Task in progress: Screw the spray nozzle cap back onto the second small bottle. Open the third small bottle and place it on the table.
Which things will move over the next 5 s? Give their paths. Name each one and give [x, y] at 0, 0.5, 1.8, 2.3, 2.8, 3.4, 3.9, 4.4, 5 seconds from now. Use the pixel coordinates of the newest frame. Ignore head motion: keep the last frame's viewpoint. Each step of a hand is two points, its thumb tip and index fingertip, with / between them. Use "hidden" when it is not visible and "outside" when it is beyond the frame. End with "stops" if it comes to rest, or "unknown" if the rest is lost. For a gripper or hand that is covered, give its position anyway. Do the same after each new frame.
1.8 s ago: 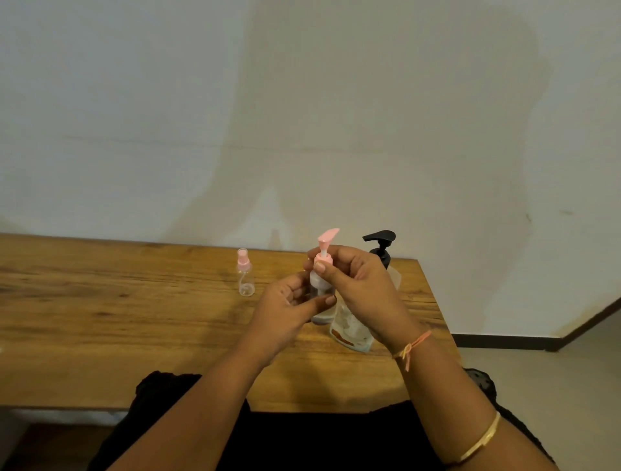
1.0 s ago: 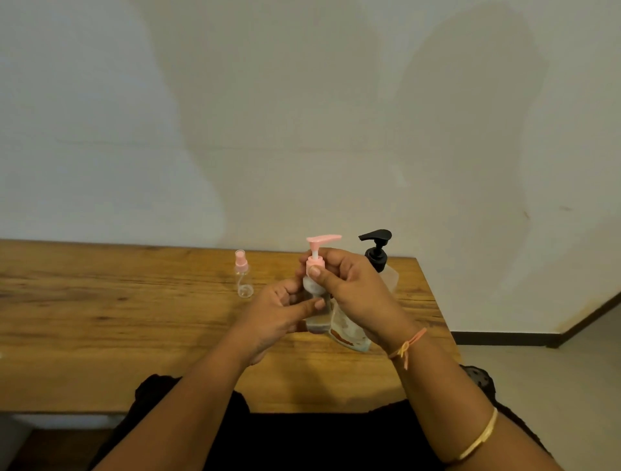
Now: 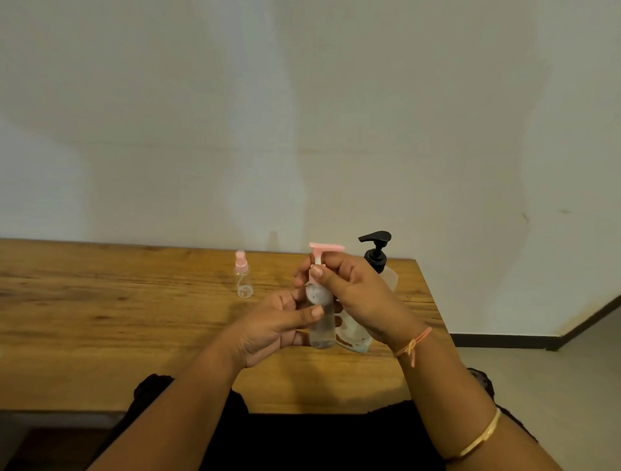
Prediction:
small clear bottle with pink pump top: [321, 303] [313, 296] [275, 280] [277, 277] stops
small clear spray bottle: [244, 284] [244, 284] [244, 284] [244, 284] [244, 284] [243, 282] [269, 300] [303, 310] [289, 307]
pink spray nozzle cap with tube: [241, 261] [241, 261] [241, 261] [241, 261] [241, 261] [241, 261] [282, 281] [334, 296] [317, 302]
left hand: [329, 311]/[336, 298] [322, 308]/[329, 289] [282, 289]/[271, 268] [281, 292]/[268, 261] [247, 301]/[237, 283] [252, 282]/[234, 262] [284, 303]/[272, 283] [329, 321]/[318, 297] [311, 319]/[308, 293]
right hand: [310, 266]/[297, 269] [307, 264]/[295, 262] [291, 319]/[300, 313] [288, 318]/[296, 314] [286, 324]/[292, 312] [285, 317]/[290, 306] [273, 296]/[291, 279] [307, 292]/[327, 298] [299, 304]/[307, 284]

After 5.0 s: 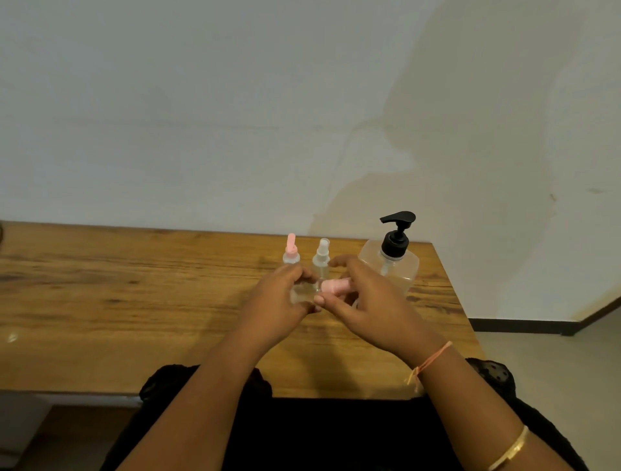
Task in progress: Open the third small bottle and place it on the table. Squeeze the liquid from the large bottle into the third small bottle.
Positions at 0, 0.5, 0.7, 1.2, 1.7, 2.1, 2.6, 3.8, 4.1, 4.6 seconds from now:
small clear spray bottle: [305, 292] [308, 292] [306, 291] [305, 291] [303, 291] [271, 283] [269, 286] [292, 284] [316, 266] [352, 234]
pink spray nozzle cap with tube: [336, 286] [346, 291] [337, 289] [340, 291] [336, 290] [345, 290] [323, 323] [317, 332] stops
left hand: [327, 305]/[324, 278] [326, 304]/[323, 281] [326, 303]/[320, 279] [320, 304]/[318, 281] [319, 302]/[316, 279] [277, 291]/[270, 266] [278, 296]/[266, 273] [302, 289]/[291, 269] [332, 272]/[322, 243] [371, 243]/[362, 208]
right hand: [315, 289]/[324, 268] [317, 279]/[333, 289] [315, 294]/[322, 273] [313, 278]/[323, 283] [311, 283]/[321, 266] [329, 284]/[332, 282] [318, 318]/[325, 311] [365, 255]/[365, 253] [400, 235]/[409, 218] [415, 196]/[396, 210]

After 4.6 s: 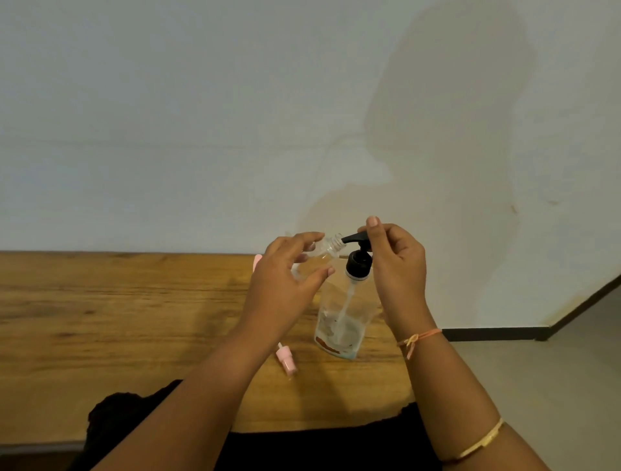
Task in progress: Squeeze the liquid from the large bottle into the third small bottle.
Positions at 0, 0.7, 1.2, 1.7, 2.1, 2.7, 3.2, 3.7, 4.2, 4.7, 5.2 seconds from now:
left hand: [334, 265]/[324, 229] [341, 270]/[324, 237] [342, 269]/[331, 235] [342, 270]/[329, 237] [341, 273]/[330, 239] [337, 273]/[327, 233] [337, 268]/[328, 237] [337, 272]/[327, 242] [337, 272]/[327, 245] [337, 274]/[324, 248] [337, 269]/[326, 242]
right hand: [376, 216]/[358, 230] [360, 222]/[351, 251] [370, 217]/[337, 245] [362, 228]/[336, 247] [355, 226]/[338, 251] [360, 226]/[337, 248] [360, 228]/[353, 233] [357, 229]/[350, 238] [358, 230]/[338, 246] [353, 232]/[338, 229] [361, 229]/[343, 225]

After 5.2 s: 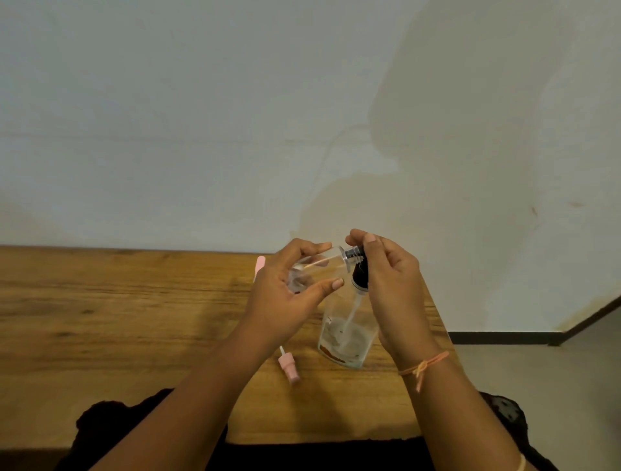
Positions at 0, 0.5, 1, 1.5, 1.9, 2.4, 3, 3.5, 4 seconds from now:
right hand: [372, 234]/[351, 229] [377, 230]/[356, 222] [374, 229]/[352, 225] [372, 234]/[347, 232] [371, 233]/[348, 228] [368, 235]/[344, 233] [371, 235]/[345, 235] [387, 172]/[354, 202] [348, 216]/[340, 246]

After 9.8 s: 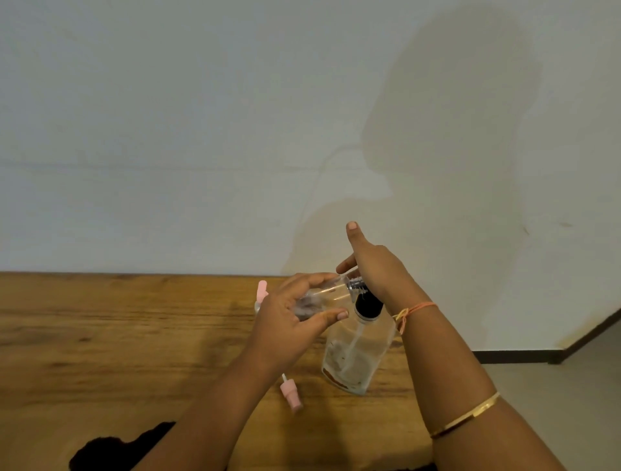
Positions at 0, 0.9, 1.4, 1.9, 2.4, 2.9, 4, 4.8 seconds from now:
right hand: [351, 218]/[333, 269] [351, 210]/[329, 261] [353, 208]/[335, 253] [353, 211]/[334, 257] [354, 214]/[332, 268] [357, 209]/[333, 267] [359, 205]/[332, 264] [354, 215]/[335, 275]

